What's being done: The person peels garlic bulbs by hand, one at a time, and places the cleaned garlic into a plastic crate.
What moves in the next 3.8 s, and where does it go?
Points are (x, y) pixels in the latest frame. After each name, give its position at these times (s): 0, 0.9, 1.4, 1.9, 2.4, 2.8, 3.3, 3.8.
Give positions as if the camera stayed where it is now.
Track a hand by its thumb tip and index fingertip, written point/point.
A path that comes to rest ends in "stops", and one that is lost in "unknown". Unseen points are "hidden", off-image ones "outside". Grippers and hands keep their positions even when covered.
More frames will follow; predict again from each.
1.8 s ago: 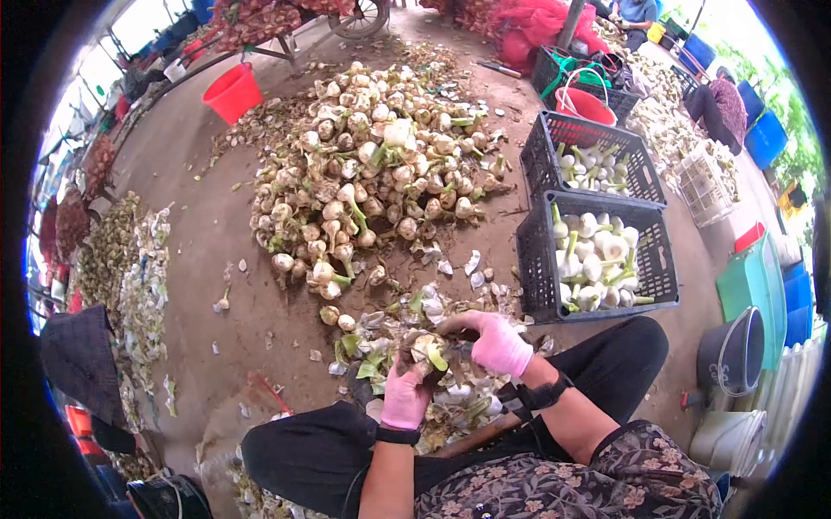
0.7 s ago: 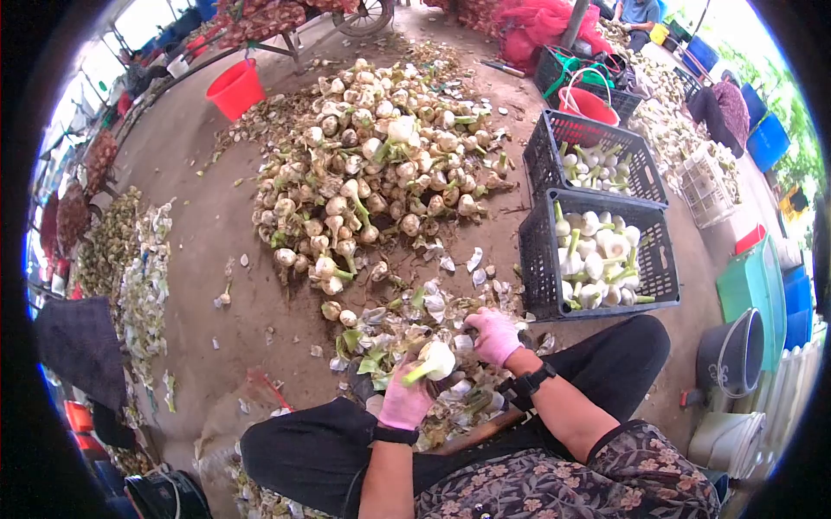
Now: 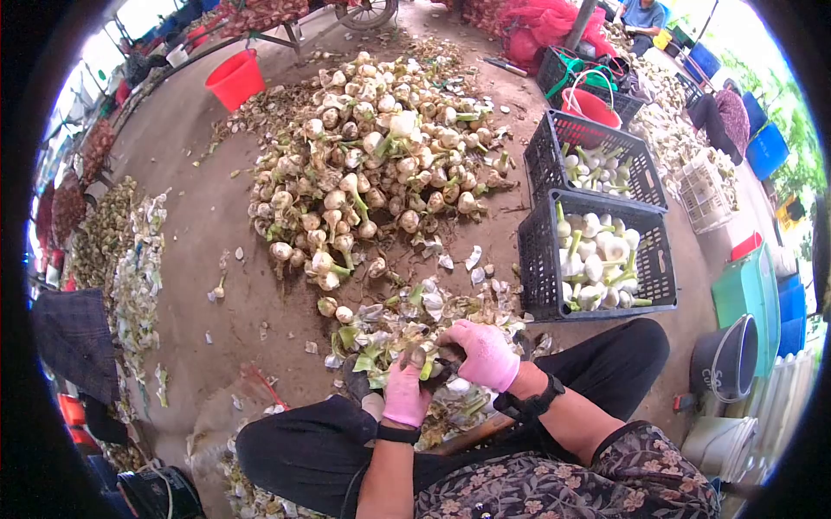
garlic bulb with green stem: (426, 359) (480, 297) hidden hidden hidden hidden hidden hidden
garlic bulb with green stem: (377, 267) (377, 267) (375, 258) (451, 289) (448, 332) (437, 340) (432, 345) (433, 346)
left hand: (418, 352)/(425, 345) (417, 316)/(417, 312) (381, 272)/(384, 262) (456, 310)/(438, 288) (451, 350)/(434, 319) (447, 357)/(424, 328) (405, 338)/(426, 333) (434, 354)/(422, 335)
right hand: (451, 353)/(443, 342) (497, 304)/(486, 296) (469, 311)/(465, 309) (462, 301)/(470, 279) (441, 321)/(443, 306) (443, 334)/(437, 317) (469, 336)/(452, 319) (465, 335)/(451, 318)

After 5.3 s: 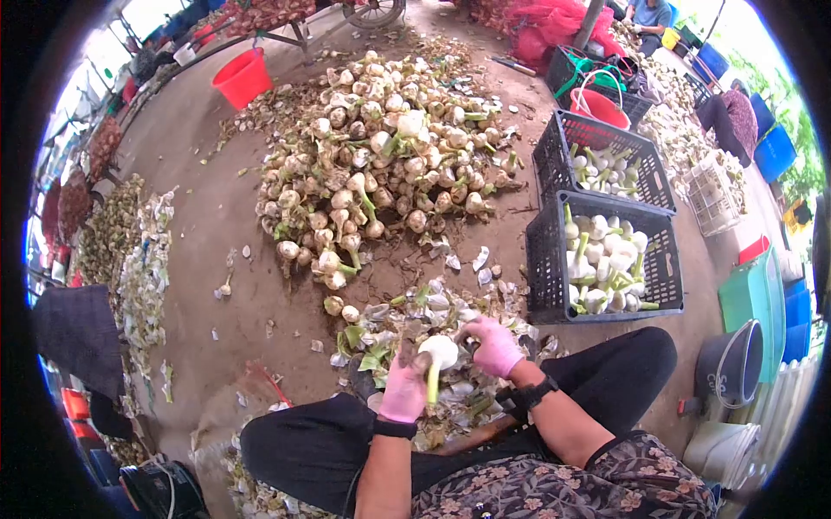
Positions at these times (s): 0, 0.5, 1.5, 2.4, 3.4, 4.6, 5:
garlic bulb with green stem: (439, 352) (465, 307) hidden hidden hidden hidden hidden
small garlic bulb with stem: (351, 314) (351, 314) (413, 294) (442, 339) (440, 340) (448, 353) (441, 353)
left hand: (422, 353)/(425, 332) (407, 322)/(406, 314) (415, 303)/(401, 288) (451, 353)/(433, 324) (448, 354)/(433, 332) (454, 366)/(439, 336) (447, 360)/(440, 338)
right hand: (478, 349)/(465, 336) (469, 310)/(464, 296) (453, 316)/(449, 313) (453, 337)/(447, 322) (456, 338)/(459, 330) (477, 325)/(468, 312) (478, 353)/(453, 336)

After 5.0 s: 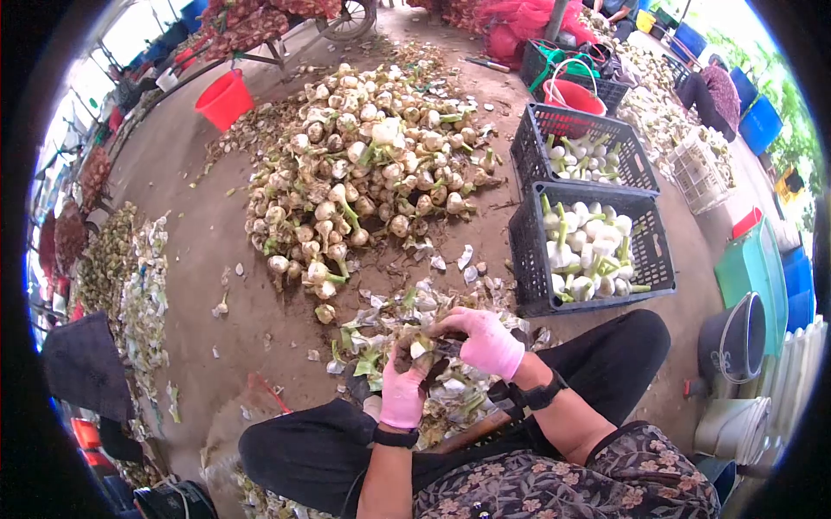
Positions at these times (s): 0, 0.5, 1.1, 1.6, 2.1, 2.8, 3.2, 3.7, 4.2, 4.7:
small garlic bulb with stem: (421, 349) (419, 353) (433, 360) (485, 255) hidden hidden hidden hidden hidden hidden
brownish garlic bulb with stem: (325, 313) (325, 313) (325, 313) (325, 313) (324, 306) (415, 318) (419, 342) (417, 343) (410, 345) (419, 343)
left hand: (427, 355)/(421, 335) (419, 364)/(419, 343) (430, 371)/(422, 342) (391, 336)/(370, 320) (331, 298)/(333, 292) (405, 319)/(397, 316) (420, 363)/(403, 331) (396, 349)/(402, 332) (395, 344)/(401, 332) (408, 352)/(405, 328)
right hand: (457, 347)/(431, 331) (449, 357)/(436, 345) (471, 315)/(453, 301) (497, 271)/(488, 253) (455, 293)/(450, 281) (423, 339)/(416, 319) (413, 329)/(417, 327) (424, 332)/(426, 329) (427, 337)/(425, 332) (456, 312)/(438, 290)

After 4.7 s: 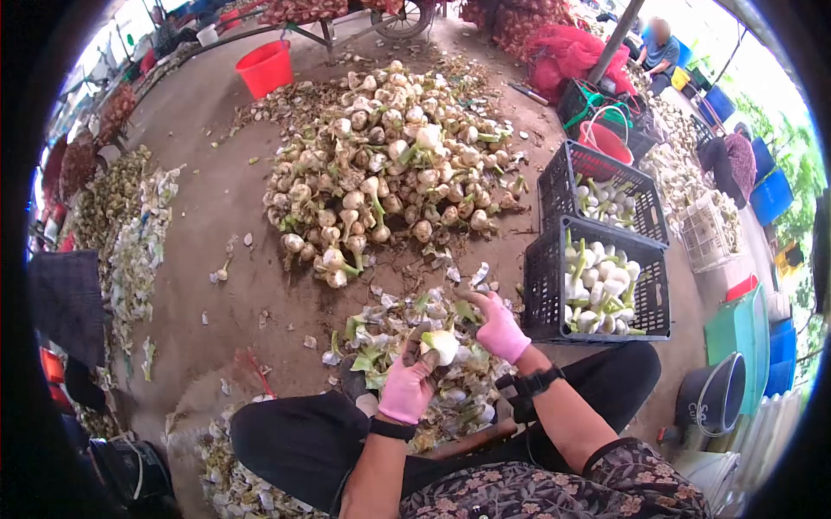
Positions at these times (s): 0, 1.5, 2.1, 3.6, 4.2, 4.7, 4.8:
brownish garlic bulb with stem: (440, 346) (444, 351) (455, 366) (456, 366) (456, 357) (506, 279) (581, 223)
left hand: (434, 353)/(432, 330) (437, 357)/(437, 339) (444, 369)/(450, 347) (467, 377)/(457, 359) (466, 377)/(439, 331) (429, 336)/(404, 301) (397, 308)/(373, 289)
right hand: (478, 322)/(465, 299) (475, 352)/(460, 340) (486, 333)/(472, 323) (485, 367)/(468, 358) (494, 340)/(484, 329) (519, 285)/(512, 279) (572, 256)/(577, 242)

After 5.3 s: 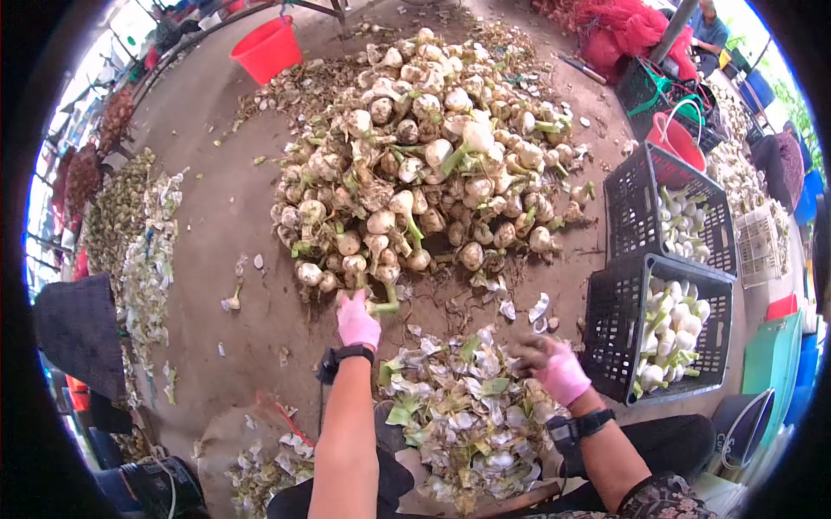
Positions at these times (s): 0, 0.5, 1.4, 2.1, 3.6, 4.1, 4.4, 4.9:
garlic bulb with thick green stem: (357, 306) (508, 390) (500, 447) (515, 465) hidden hidden hidden hidden
large garlic bulb with stem: (358, 310) (358, 310) (358, 310) (358, 310) (400, 353) (475, 365) (526, 434) (501, 445)
left hand: (374, 319)/(367, 295) (514, 401)/(491, 368) (483, 449)/(492, 430) (520, 485)/(507, 446) (414, 373)/(408, 345) (487, 384)/(466, 354) (541, 448)/(520, 414) (518, 462)/(496, 436)
right hand: (527, 349)/(521, 337) (512, 376)/(514, 349) (531, 442)/(532, 416) (551, 436)/(552, 398) (684, 354)/(679, 340) (536, 394)/(539, 364) (529, 412)/(535, 390) (522, 431)/(517, 416)

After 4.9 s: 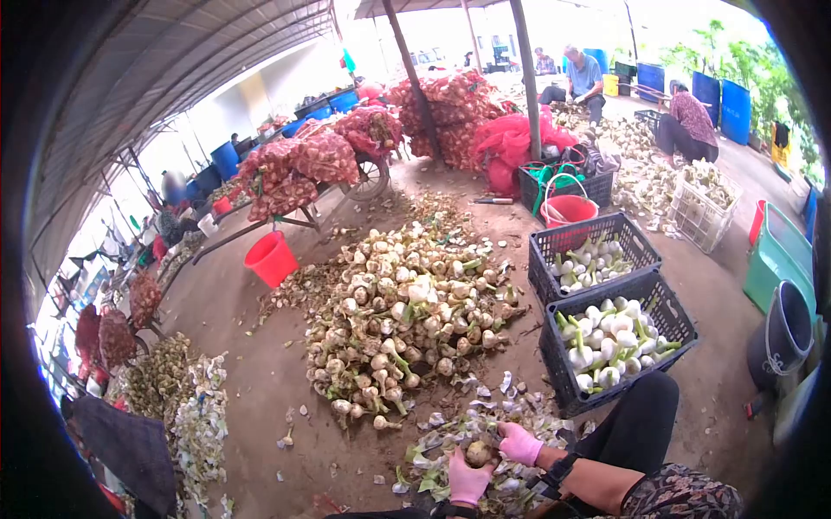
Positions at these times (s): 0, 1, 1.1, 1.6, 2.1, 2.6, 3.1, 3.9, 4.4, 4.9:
large garlic bulb with stem: (478, 453) (469, 448) (466, 447) (493, 450) (476, 448) (499, 452) (506, 459) (497, 425) hidden hidden
left hand: (494, 460)/(471, 447) (467, 459)/(460, 443) (474, 458)/(461, 442) (493, 462)/(478, 440) (486, 458)/(466, 438) (499, 466)/(486, 443) (487, 468)/(499, 449) (476, 454)/(473, 449) (485, 456)/(472, 450) (474, 438)/(468, 435)
right hand: (493, 442)/(488, 436) (498, 433)/(489, 421) (493, 434)/(486, 425) (510, 416)/(506, 405) (504, 437)/(484, 429) (495, 435)/(493, 426) (520, 429)/(517, 420) (502, 434)/(495, 407) (504, 386)/(500, 385) (467, 375)/(461, 369)

